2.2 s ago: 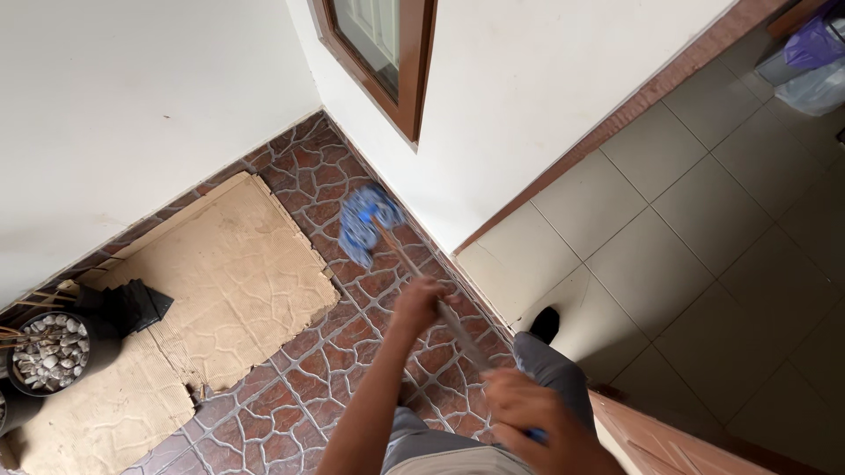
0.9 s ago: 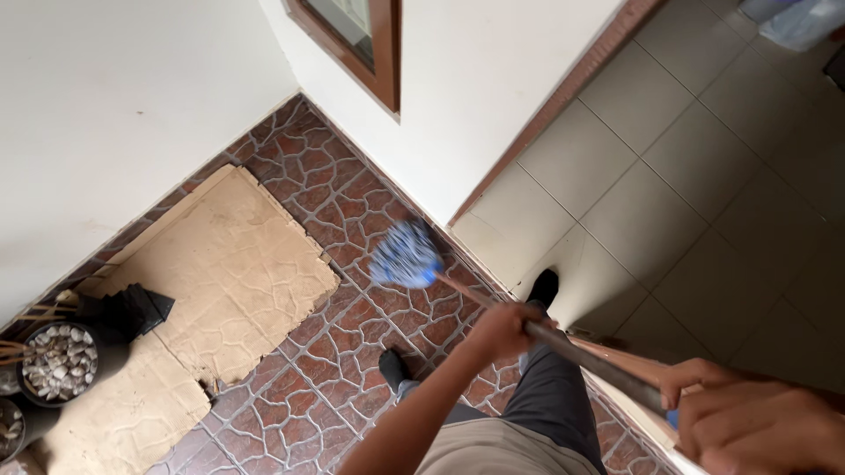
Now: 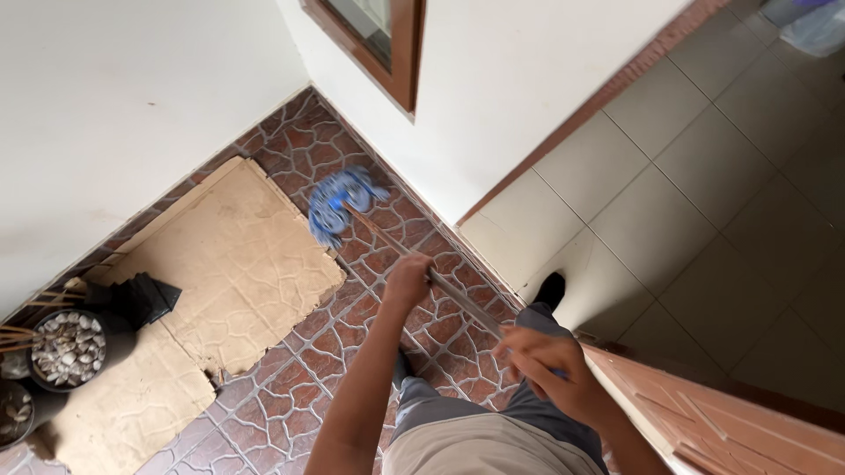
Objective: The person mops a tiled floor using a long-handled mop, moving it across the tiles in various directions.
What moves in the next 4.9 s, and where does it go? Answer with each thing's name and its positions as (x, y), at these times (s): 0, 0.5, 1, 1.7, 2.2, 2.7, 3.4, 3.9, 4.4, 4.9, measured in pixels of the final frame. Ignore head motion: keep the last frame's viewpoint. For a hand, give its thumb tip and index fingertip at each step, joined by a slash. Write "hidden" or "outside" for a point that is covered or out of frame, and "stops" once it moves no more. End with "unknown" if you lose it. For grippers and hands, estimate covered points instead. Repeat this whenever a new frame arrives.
long-handled blue string mop: (343, 203) (269, 161) (384, 198) (636, 347) (680, 361) (545, 248) (354, 126) (350, 126) (503, 243) (613, 329)
left hand: (440, 275)/(435, 268) (379, 293)/(361, 261) (447, 297)/(447, 267) (715, 465)/(702, 458) outside (591, 368)/(590, 364) (413, 290)/(393, 254) (420, 300)/(399, 271) (549, 308)/(541, 272) (698, 420)/(683, 420)
right hand: (522, 357)/(524, 382) (367, 292)/(388, 311) (588, 359)/(619, 375) outside outside outside (415, 263)/(412, 263) (423, 258)/(442, 269) (688, 377)/(676, 374) outside

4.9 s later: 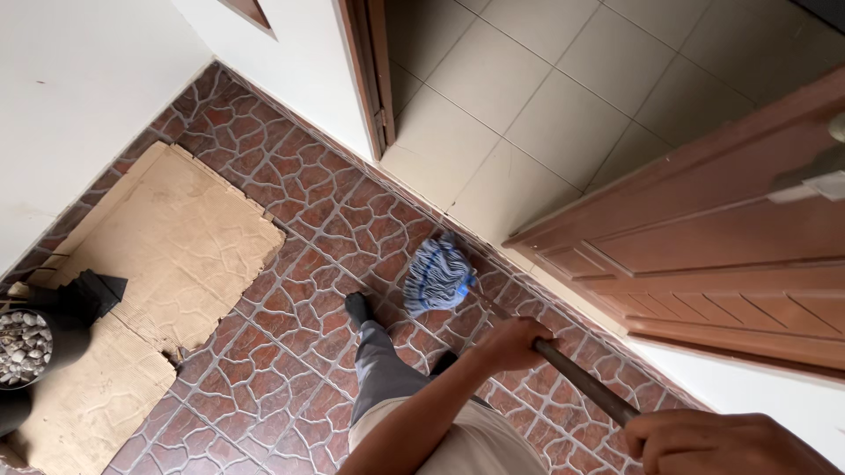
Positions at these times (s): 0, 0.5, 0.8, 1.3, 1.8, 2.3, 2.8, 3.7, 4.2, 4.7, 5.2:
long-handled blue string mop: (449, 276) (404, 259) (312, 225) (131, 157) (28, 116) outside (164, 84) (54, 34) (71, 27) (299, 158) (422, 169)
left hand: (556, 348)/(546, 351) (514, 321)/(511, 321) (431, 281)/(438, 274) (290, 248)/(280, 230) (231, 252)/(217, 235) (215, 202)/(193, 184) (323, 153)/(317, 150) (185, 153)/(189, 148) (234, 161)/(243, 155) (397, 262)/(385, 270) (437, 290)/(412, 283)
right hand: outside (667, 438)/(682, 457) (542, 362)/(528, 356) (354, 252)/(339, 266) (232, 229)/(229, 240) (188, 150)/(209, 164) (303, 158)/(337, 180) (163, 201)/(148, 199) (210, 178)/(226, 193) (336, 295)/(333, 307) (337, 321)/(337, 333)

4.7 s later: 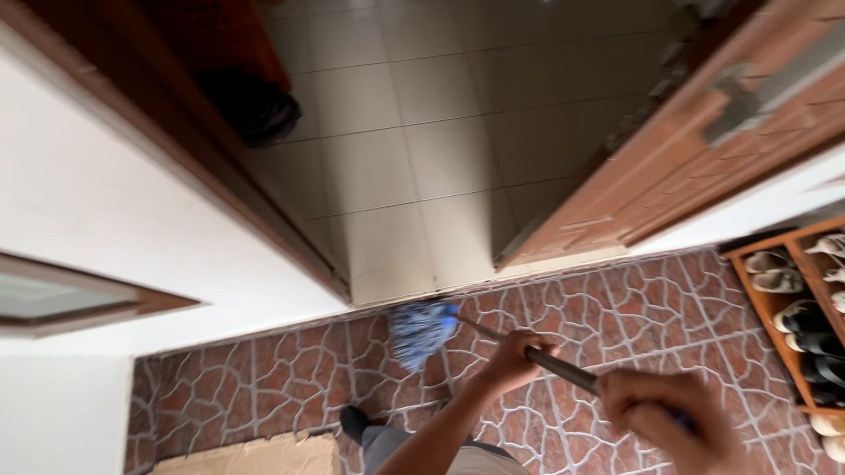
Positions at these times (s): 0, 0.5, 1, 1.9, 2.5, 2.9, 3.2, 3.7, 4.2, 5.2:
long-handled blue string mop: (432, 326) (537, 265) (421, 272) (605, 246) outside (714, 299) (660, 284) outside outside outside
left hand: (556, 351)/(549, 364) (619, 349)/(585, 358) (515, 338)/(512, 341) (686, 348)/(694, 348) outside (732, 392)/(728, 390) (673, 346)/(678, 344) outside outside outside
right hand: (620, 415)/(626, 427) (639, 435)/(640, 446) (698, 362)/(679, 378) outside outside outside outside outside outside outside

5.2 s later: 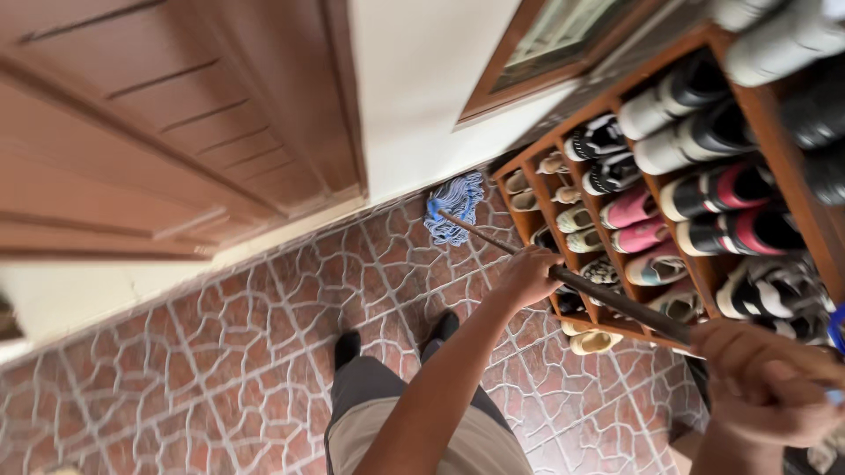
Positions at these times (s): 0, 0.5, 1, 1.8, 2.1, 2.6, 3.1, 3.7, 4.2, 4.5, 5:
long-handled blue string mop: (448, 211) (204, 306) outside (154, 285) (366, 221) (453, 198) (316, 318) (125, 403) (285, 333) (428, 258) (420, 238)
left hand: (564, 278)/(561, 268) (375, 282)/(366, 283) (168, 347)/(162, 352) (349, 286)/(345, 287) (495, 275)/(492, 279) (540, 275)/(530, 283) (456, 331)/(450, 332) (278, 370)/(280, 365) (456, 341)/(460, 336) (540, 308)/(542, 311) (536, 291)/(519, 297)
right hand: (773, 377)/(758, 394) (496, 234)/(495, 274) (201, 350)/(197, 349) (422, 334)/(411, 333) (563, 397)/(564, 391) (625, 386)/(615, 382) (633, 330)/(612, 363) (341, 376)/(333, 386) (618, 384)/(623, 432) (660, 429)/(649, 441) (696, 360)/(687, 374)

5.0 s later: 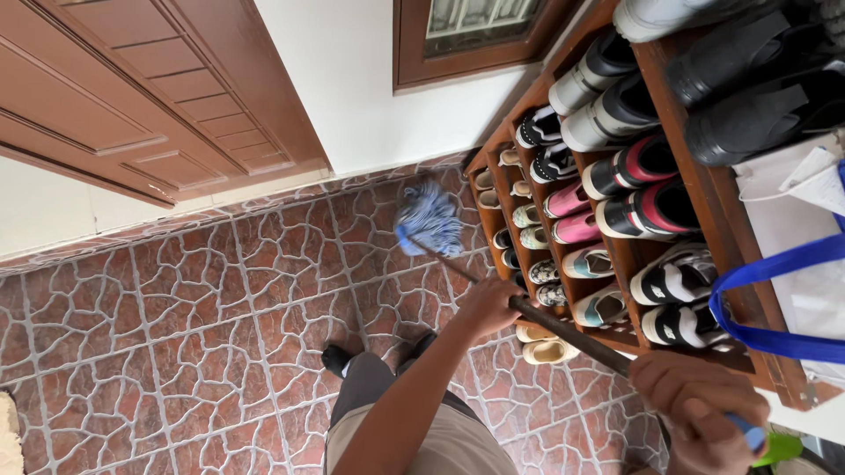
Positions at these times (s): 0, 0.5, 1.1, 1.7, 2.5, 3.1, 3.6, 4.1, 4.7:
long-handled blue string mop: (421, 227) (241, 238) (215, 214) (504, 134) (355, 191) (152, 218) (195, 200) (404, 151) (456, 179)
left hand: (535, 305)/(516, 309) (361, 274)/(356, 271) (370, 238)/(374, 237) (574, 224)/(574, 232) (501, 259)/(497, 257) (302, 233)/(300, 234) (359, 228)/(363, 228) (495, 205)/(498, 207) (562, 231)/(558, 228)
right hand: (691, 409)/(678, 423) (455, 273)/(434, 278) (464, 237)/(447, 250) (601, 320)/(599, 327) (762, 311)/(700, 341) (338, 229)/(328, 255) (390, 250)/(402, 274) (540, 294)/(548, 287) (777, 269)/(765, 282)

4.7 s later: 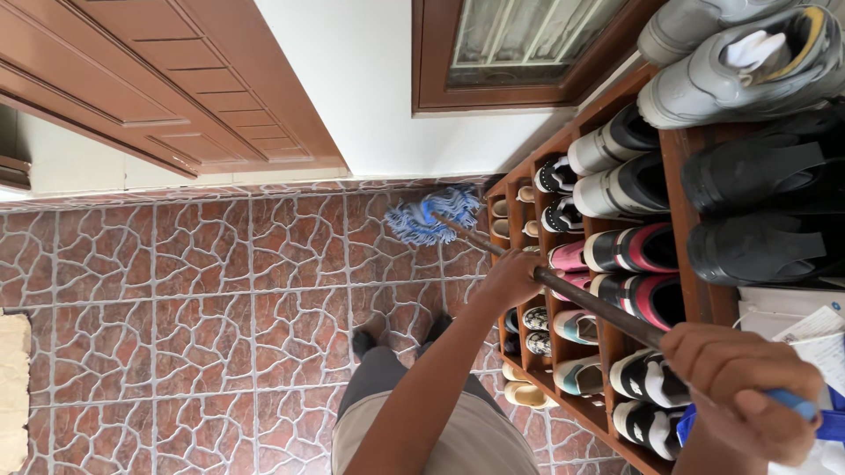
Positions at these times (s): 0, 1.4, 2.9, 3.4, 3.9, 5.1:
long-handled blue string mop: (433, 214) (238, 254) (291, 281) (224, 286) (477, 288) outside
left hand: (547, 278)/(544, 274) (377, 268)/(378, 264) (404, 299)/(407, 286) (358, 298)/(362, 290) (527, 353)/(527, 354) outside
right hand: (745, 406)/(733, 411) (415, 300)/(408, 312) (522, 314)/(512, 314) (431, 348)/(426, 345) outside outside

